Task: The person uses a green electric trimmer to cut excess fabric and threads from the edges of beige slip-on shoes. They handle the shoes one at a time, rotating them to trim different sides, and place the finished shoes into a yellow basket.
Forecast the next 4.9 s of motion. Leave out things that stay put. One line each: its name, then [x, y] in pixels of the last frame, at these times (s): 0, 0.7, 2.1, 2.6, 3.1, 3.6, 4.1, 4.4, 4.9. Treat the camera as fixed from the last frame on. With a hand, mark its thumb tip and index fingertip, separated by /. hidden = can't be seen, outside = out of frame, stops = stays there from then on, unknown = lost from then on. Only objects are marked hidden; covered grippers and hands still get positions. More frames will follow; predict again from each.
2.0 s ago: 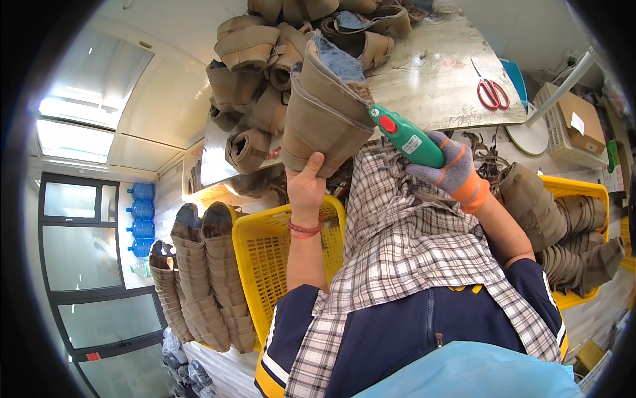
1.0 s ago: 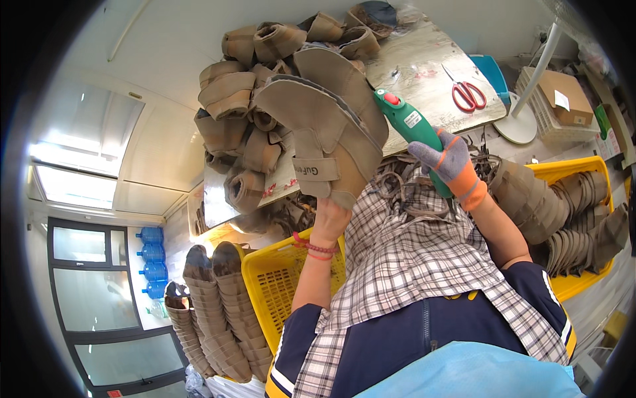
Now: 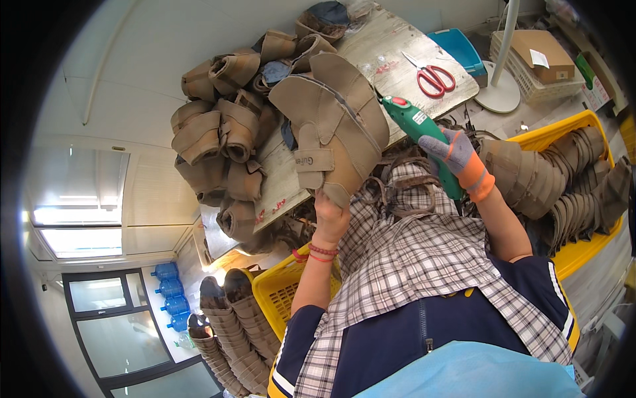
green electric trimmer: [417, 123] [422, 131] [422, 122] [469, 128] [428, 136] [402, 169] [397, 173] [393, 174] [380, 162]
two nested beige shoe uppers: [333, 124] [341, 136] [340, 161] [363, 52] [371, 48] stops
beige shoe upper: hidden hidden hidden hidden [309, 115] [306, 160] [318, 154] [318, 154] [299, 137]
left hand: [342, 198]/[349, 180] [350, 207]/[355, 192] [346, 224]/[348, 210] [360, 63]/[353, 62] [261, 119]/[272, 105] [256, 172]/[263, 162] [270, 165]/[278, 156] [274, 161]/[284, 150] [271, 166]/[270, 143]
right hand: [423, 139]/[426, 148] [427, 144]/[433, 155] [426, 131]/[433, 142] [471, 139]/[473, 150] [430, 162]/[440, 133] [410, 192]/[413, 158] [406, 195]/[409, 158] [402, 197]/[404, 158] [387, 192]/[390, 153]

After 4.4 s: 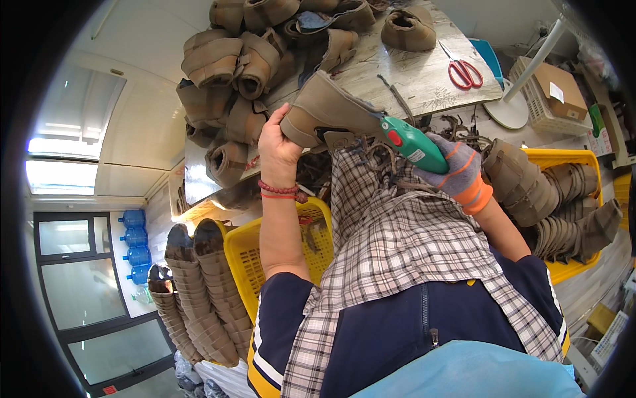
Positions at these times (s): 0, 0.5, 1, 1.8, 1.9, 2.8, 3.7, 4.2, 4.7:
green electric trimmer: [414, 146] [406, 130] [409, 101] [436, 79] [444, 73] [481, 102] [442, 56] [428, 70] [428, 70]
beige shoe upper: [328, 112] [319, 86] [335, 65] [366, 82] [365, 82] [415, 17] stops
left hand: [284, 105]/[299, 97] [290, 103]/[294, 81] [345, 119]/[343, 105] [352, 153]/[370, 129] [349, 153]/[368, 129] [410, 191]/[419, 177] [442, 128]/[446, 127] [486, 158]/[486, 147] [495, 177]/[500, 171]
right hand: [416, 172]/[428, 134] [407, 162]/[416, 125] [411, 133]/[418, 110] [442, 101]/[439, 102] [451, 95]/[447, 98] [480, 111]/[478, 121] [441, 73]/[455, 61] [557, 209]/[557, 212] [558, 222]/[561, 204]

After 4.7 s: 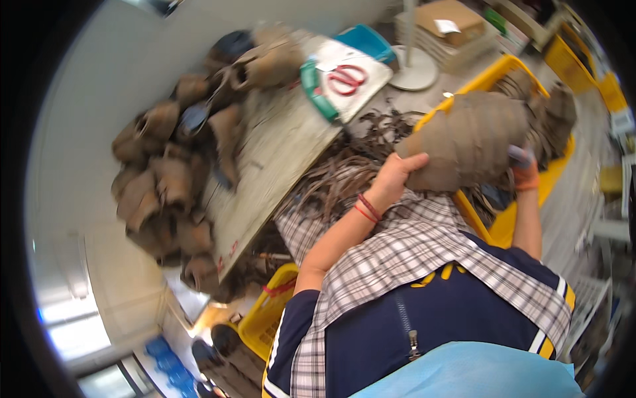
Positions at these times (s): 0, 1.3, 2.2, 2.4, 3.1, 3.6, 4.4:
green electric trimmer: [315, 93] [343, 69] [342, 130] [338, 135] [318, 135] [305, 122] [387, 65]
stack of nested beige shoe uppers: [463, 141] [238, 127] stops
beige shoe upper: hidden [174, 257] [219, 180] [223, 176] [208, 155] [207, 142] [281, 117]
left hand: [425, 155]/[428, 145] [166, 304]/[159, 287] [176, 210]/[174, 196] [177, 203]/[180, 186] [184, 191]/[186, 162] [251, 179]/[242, 166] [264, 189]/[261, 169]
right hand: [512, 147]/[506, 129] [340, 77]/[346, 83] [361, 154]/[347, 111] [356, 159]/[342, 116] [334, 174]/[321, 130] [317, 163]/[313, 127] [394, 92]/[386, 93]

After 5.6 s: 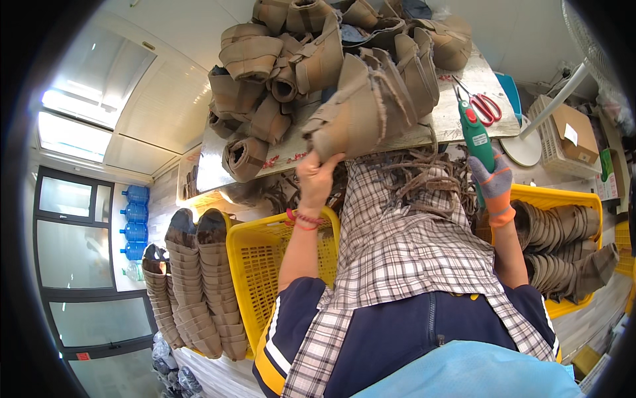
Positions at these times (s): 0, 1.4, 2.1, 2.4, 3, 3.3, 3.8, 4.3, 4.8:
green electric trimmer: [477, 138] [456, 139] [487, 159] [509, 158] [528, 160] [542, 152] [537, 166] [494, 153] [472, 150]
beige shoe upper: [348, 114] [358, 92] [417, 78] [461, 75] [476, 93] [477, 112] [383, 30] stops
beige shoe upper: hidden hidden hidden hidden [365, 124] [365, 124] [365, 124] [374, 106] [316, 126]
beige shoe upper: hidden hidden hidden hidden hidden hidden [383, 98] [403, 92] [351, 105]
left hand: [339, 156]/[335, 145] [301, 80]/[319, 68] [404, 99]/[410, 67] [456, 123]/[459, 114] [438, 144]/[451, 142] [430, 148]/[447, 141] [332, 51]/[314, 48] [375, 134]/[367, 118] [298, 142]/[291, 125]
right hand: [468, 160]/[475, 148] [453, 164]/[470, 128] [472, 194]/[490, 153] [493, 185]/[507, 161] [524, 177]/[517, 174] [543, 169]/[530, 171] [536, 180]/[528, 188] [489, 170]/[489, 171] [467, 171]/[473, 160]

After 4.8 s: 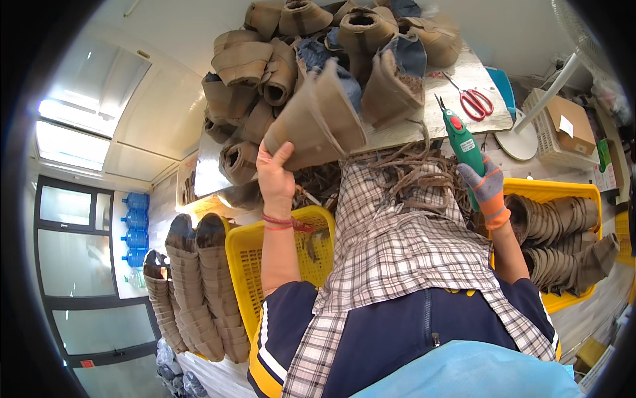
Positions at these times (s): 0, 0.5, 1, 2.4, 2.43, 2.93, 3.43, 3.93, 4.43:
green electric trimmer: [464, 144] [446, 147] [438, 154] [416, 158] [416, 158] [419, 147] [439, 135] [508, 139] [497, 137]
beige shoe upper: [306, 127] [289, 153] [305, 151] [300, 163] [302, 163] [317, 135] [341, 130] [296, 25] outside
beige shoe upper: [340, 104] [315, 113] [333, 109] [318, 104] [320, 104] [338, 77] [372, 60] outside outside
left hand: [289, 144]/[282, 127] [237, 158]/[248, 140] [252, 155]/[262, 140] [293, 195]/[276, 159] [296, 196]/[278, 159] [331, 189]/[329, 177] [336, 199]/[350, 183] [301, 67]/[292, 48] [304, 8]/[306, 1]
right hand: [459, 165]/[465, 155] [448, 176]/[458, 136] [443, 174]/[453, 139] [417, 191]/[426, 145] [416, 191]/[425, 145] [415, 183]/[425, 137] [431, 176]/[442, 139] [494, 165]/[500, 149] [485, 161]/[492, 148]

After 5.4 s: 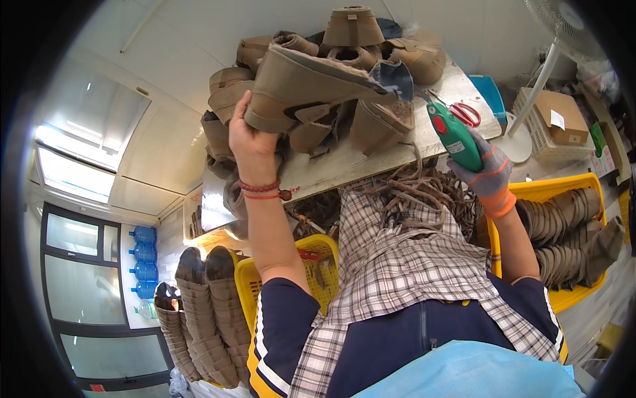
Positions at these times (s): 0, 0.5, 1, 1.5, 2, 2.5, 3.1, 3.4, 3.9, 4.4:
green electric trimmer: [455, 137] [451, 150] [446, 153] [446, 156] [448, 155] [477, 149] [530, 146] [524, 150] [506, 151] [468, 158]
stack of nested beige shoe uppers: [383, 117] [383, 117] [383, 117] [383, 117] [383, 117] [383, 117] [383, 117] [383, 117] [385, 107] [374, 134]
beige shoe upper: [303, 92] [334, 110] [349, 114] [357, 100] [379, 100] [416, 89] [406, 91] [282, 36] [306, 33] [306, 33]
left hand: [240, 100]/[248, 86] [278, 115]/[285, 105] [293, 112]/[304, 101] [316, 110]/[325, 89] [372, 139]/[373, 118] [396, 151]/[407, 135] [376, 140]/[383, 123] [277, 50]/[269, 45] [369, 138]/[363, 132] [316, 129]/[331, 122]
right hand: [451, 163]/[469, 129] [455, 171]/[469, 136] [446, 179]/[460, 142] [443, 186]/[457, 146] [442, 189]/[455, 151] [468, 179]/[473, 163] [524, 166]/[518, 170] [521, 169]/[517, 175] [500, 169]/[498, 173] [462, 179]/[475, 154]

